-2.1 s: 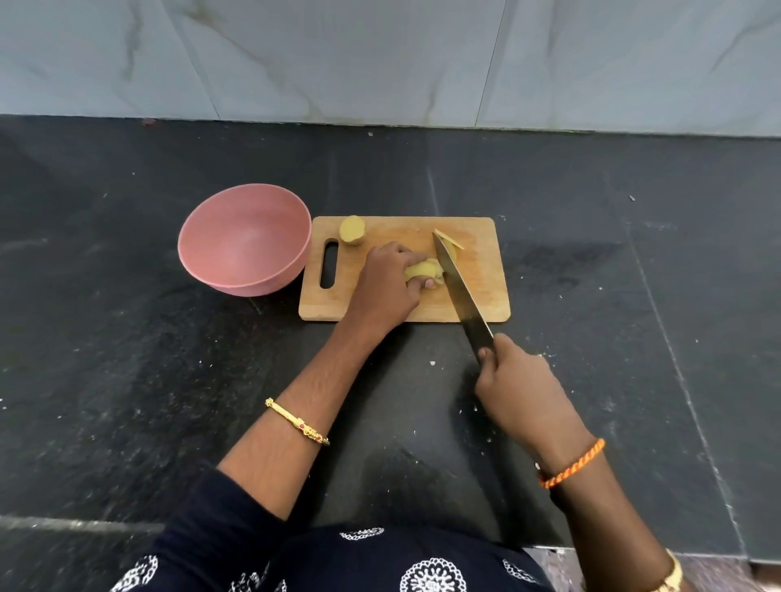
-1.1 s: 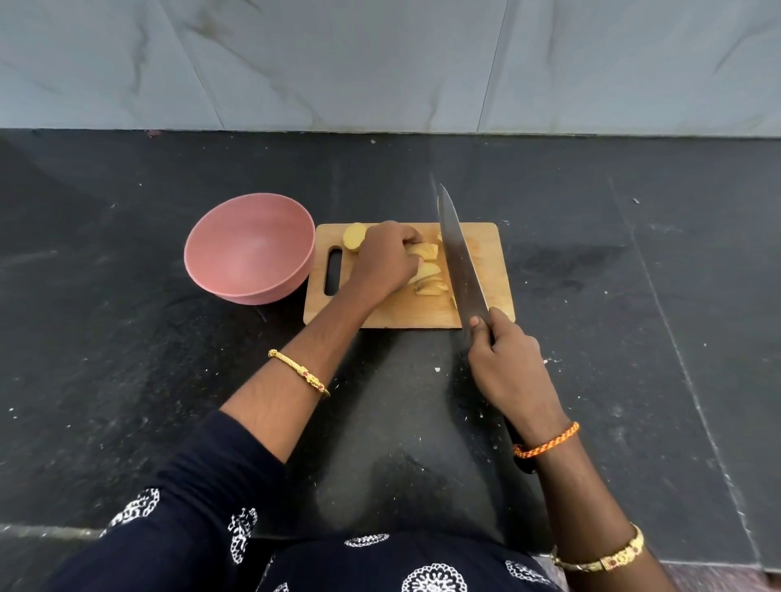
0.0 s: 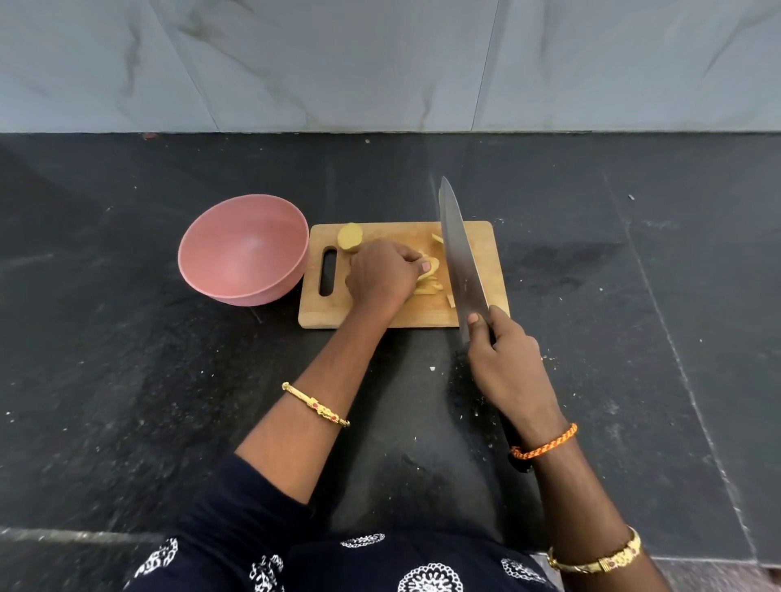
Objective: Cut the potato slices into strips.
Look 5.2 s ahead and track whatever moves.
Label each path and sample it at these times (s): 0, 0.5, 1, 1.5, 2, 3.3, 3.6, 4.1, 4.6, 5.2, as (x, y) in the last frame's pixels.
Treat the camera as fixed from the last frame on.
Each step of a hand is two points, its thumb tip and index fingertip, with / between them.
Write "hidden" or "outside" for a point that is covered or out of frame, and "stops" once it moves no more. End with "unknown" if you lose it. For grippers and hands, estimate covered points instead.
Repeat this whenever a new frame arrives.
large kitchen knife: (465, 276) (461, 275) (457, 283) (456, 278) (461, 272) (460, 282) (441, 266) (437, 262) (450, 275) (432, 259)
cut potato slices and strips: (427, 267) (428, 269) (426, 268) (425, 256) (423, 257) (421, 254) (418, 255) stops
left hand: (428, 258)/(416, 250) (430, 267)/(415, 253) (422, 269)/(412, 254) (414, 252)/(416, 232) (410, 252)/(417, 235) (412, 250)/(408, 233) (407, 250)/(408, 234) (408, 250)/(407, 233) (409, 249)/(407, 237) (399, 257)/(401, 240)
right hand: (479, 309)/(486, 341) (475, 309)/(483, 342) (468, 313)/(472, 342) (467, 305)/(470, 323) (471, 302)/(473, 320) (467, 307)/(468, 323) (450, 287)/(449, 302) (444, 289)/(444, 292) (457, 299)/(457, 316) (440, 283)/(440, 293)

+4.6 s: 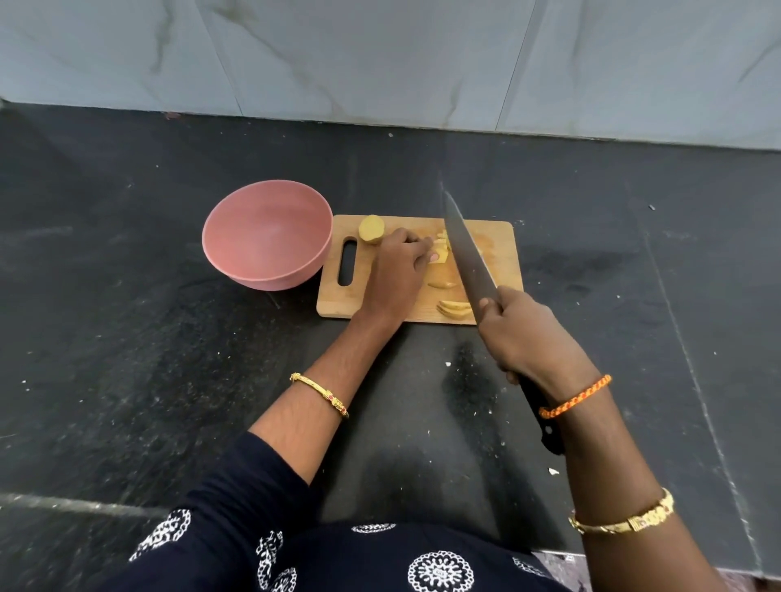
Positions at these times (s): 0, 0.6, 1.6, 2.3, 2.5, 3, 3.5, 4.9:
large kitchen knife: (473, 272) (455, 256) (453, 253) (447, 253) (446, 266) (456, 268) (454, 281) (459, 299)
left hand: (431, 244)/(429, 232) (420, 251)/(423, 235) (421, 259)/(411, 220) (421, 259)/(411, 225) (421, 259)/(409, 226) (422, 259)/(409, 221) (421, 258)/(408, 218) (422, 257)/(402, 219)
right hand: (480, 296)/(477, 313) (462, 280)/(460, 290) (462, 278)/(459, 288) (454, 287)/(453, 281) (453, 300)/(453, 297) (463, 291)/(463, 301) (462, 313)/(462, 320) (467, 332)/(466, 338)

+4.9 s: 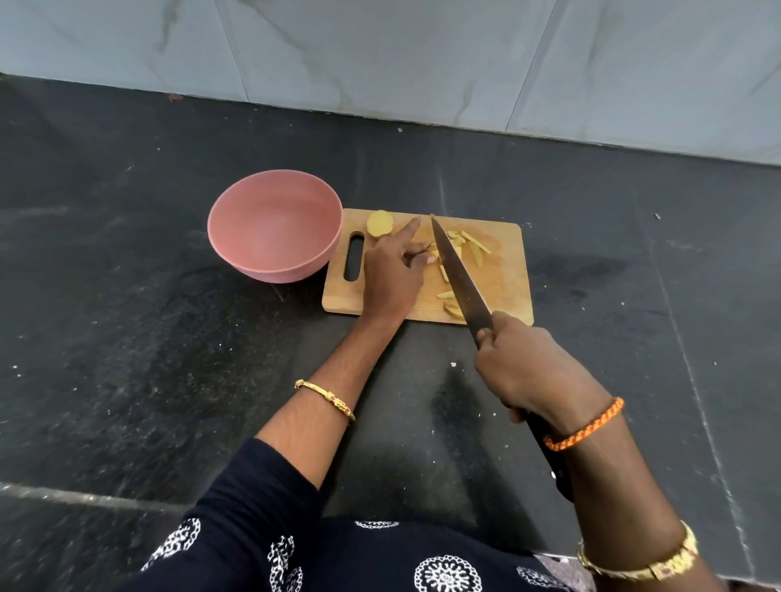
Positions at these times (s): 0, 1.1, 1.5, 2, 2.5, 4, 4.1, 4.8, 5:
large kitchen knife: (470, 300) (472, 303) (456, 295) (458, 289) (465, 305) (533, 315) (533, 314) (526, 305) (532, 306)
cut potato slices and strips: (439, 253) (456, 251) (453, 254) (454, 253) (455, 252) (454, 261) (456, 261) (460, 266) (463, 267)
left hand: (431, 256)/(412, 216) (422, 253)/(405, 211) (424, 252)/(407, 211) (423, 249)/(402, 216) (420, 247)/(406, 220) (467, 305)/(461, 284) (465, 302)/(464, 281) (458, 288)/(460, 265) (470, 286)/(467, 263)
right hand: (477, 333)/(475, 340) (483, 339)/(480, 344) (462, 329)/(462, 333) (468, 329)/(466, 324) (475, 342)/(474, 342) (540, 348)/(535, 371) (542, 349)/(538, 373) (536, 340)/(530, 362) (540, 341)/(534, 363)

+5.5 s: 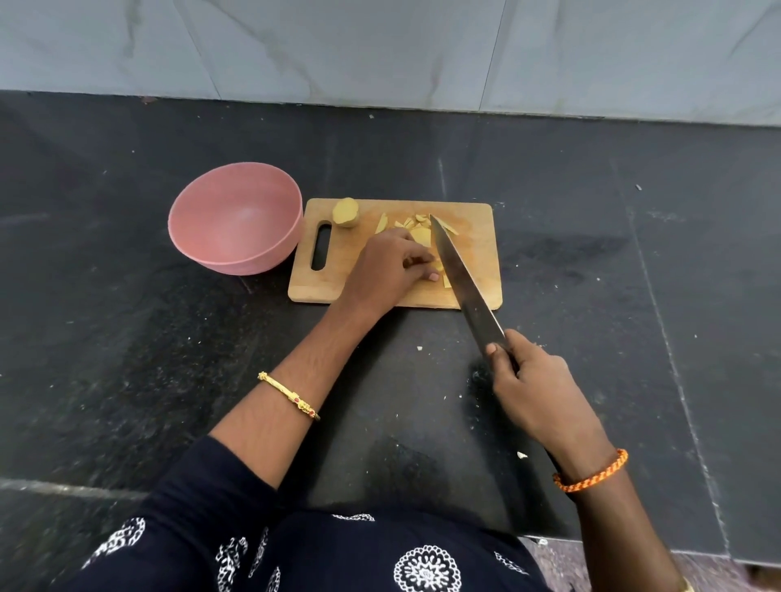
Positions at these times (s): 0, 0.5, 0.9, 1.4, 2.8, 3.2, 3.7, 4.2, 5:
large kitchen knife: (475, 310) (490, 327) (484, 320) (490, 324) (479, 325) (464, 303) (474, 314) (452, 307) (499, 284)
left hand: (440, 268)/(434, 251) (445, 267)/(435, 256) (438, 266)/(435, 254) (437, 269)/(435, 254) (427, 264)/(426, 251) (423, 264)/(419, 241) (425, 266)/(414, 241) (419, 264)/(411, 239) (446, 224)/(454, 214)
right hand: (489, 342)/(492, 363) (503, 365)/(505, 388) (498, 357)/(504, 381) (507, 358)/(508, 375) (496, 355)/(493, 370) (479, 334)/(475, 345) (486, 347)/(486, 365) (466, 340)/(467, 347) (509, 318)/(505, 338)

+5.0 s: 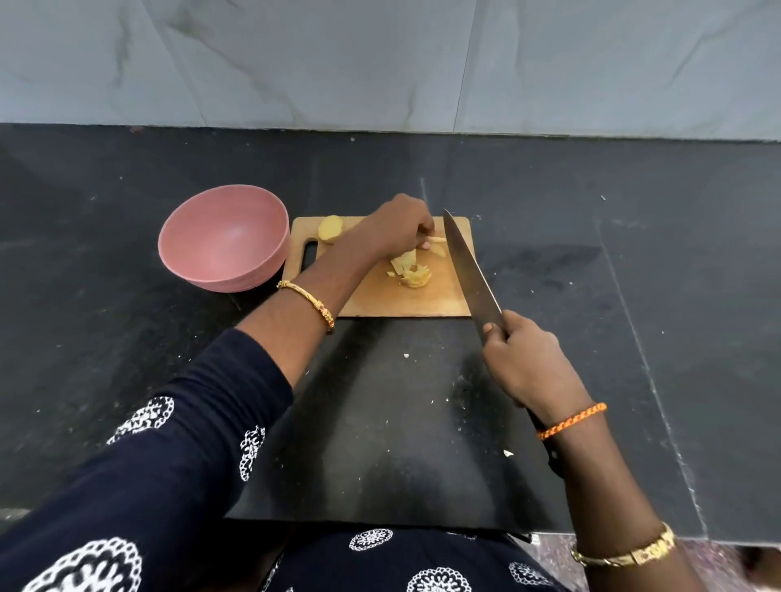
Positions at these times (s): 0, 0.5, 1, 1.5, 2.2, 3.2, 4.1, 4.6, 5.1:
large kitchen knife: (477, 290) (486, 284) (462, 281) (466, 292) (472, 300) (476, 295) (458, 287) (463, 301) (449, 305)
left hand: (426, 237)/(433, 228) (436, 240)/(441, 235) (430, 237)/(438, 239) (419, 241)/(428, 220) (415, 241)/(415, 197) (399, 233)/(395, 198) (351, 225)/(360, 205) (354, 249)/(364, 216) (369, 236)/(373, 218)
right hand: (487, 322)/(485, 341) (496, 314)/(491, 334) (473, 316)/(473, 319) (478, 323)/(477, 339) (486, 333)/(486, 345) (491, 328)/(484, 340) (475, 313)/(472, 322) (481, 333)/(476, 339) (464, 335)/(457, 338)

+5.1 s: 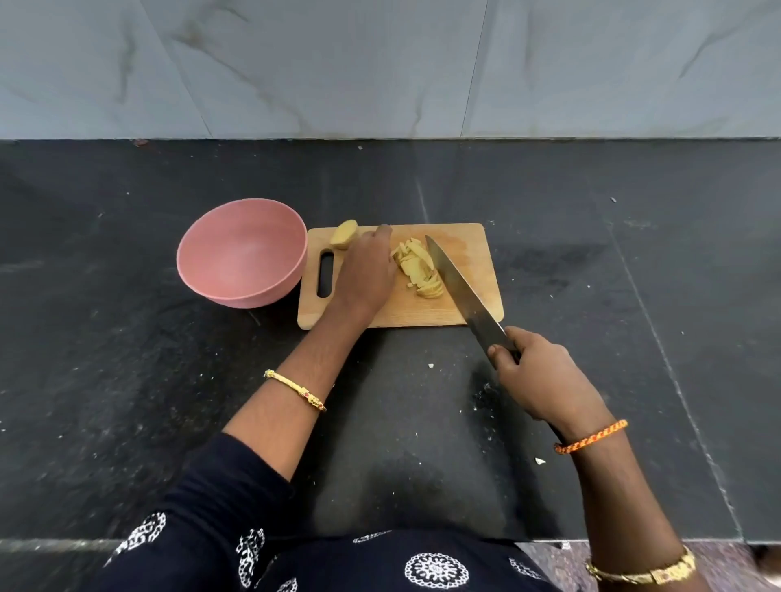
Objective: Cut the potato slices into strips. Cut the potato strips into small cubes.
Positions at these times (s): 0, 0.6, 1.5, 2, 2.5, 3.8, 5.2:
large kitchen knife: (473, 314) (430, 319) (486, 297) (473, 297) (487, 298) (489, 296) (471, 291)
cut potato slices and strips: (417, 267) (417, 267) (417, 267) (423, 269) (425, 268) (433, 274) (403, 268)
left hand: (387, 246)/(390, 227) (375, 277)/(376, 253) (385, 270)/(369, 252) (413, 245)/(429, 232) (424, 225)/(425, 228) (437, 231)/(434, 235) (344, 259)/(347, 230)
right hand: (491, 343)/(483, 347) (446, 350)/(444, 355) (500, 329)/(497, 340) (490, 326)/(484, 332) (499, 329)/(495, 339) (500, 329)/(498, 344) (486, 319)/(484, 303)

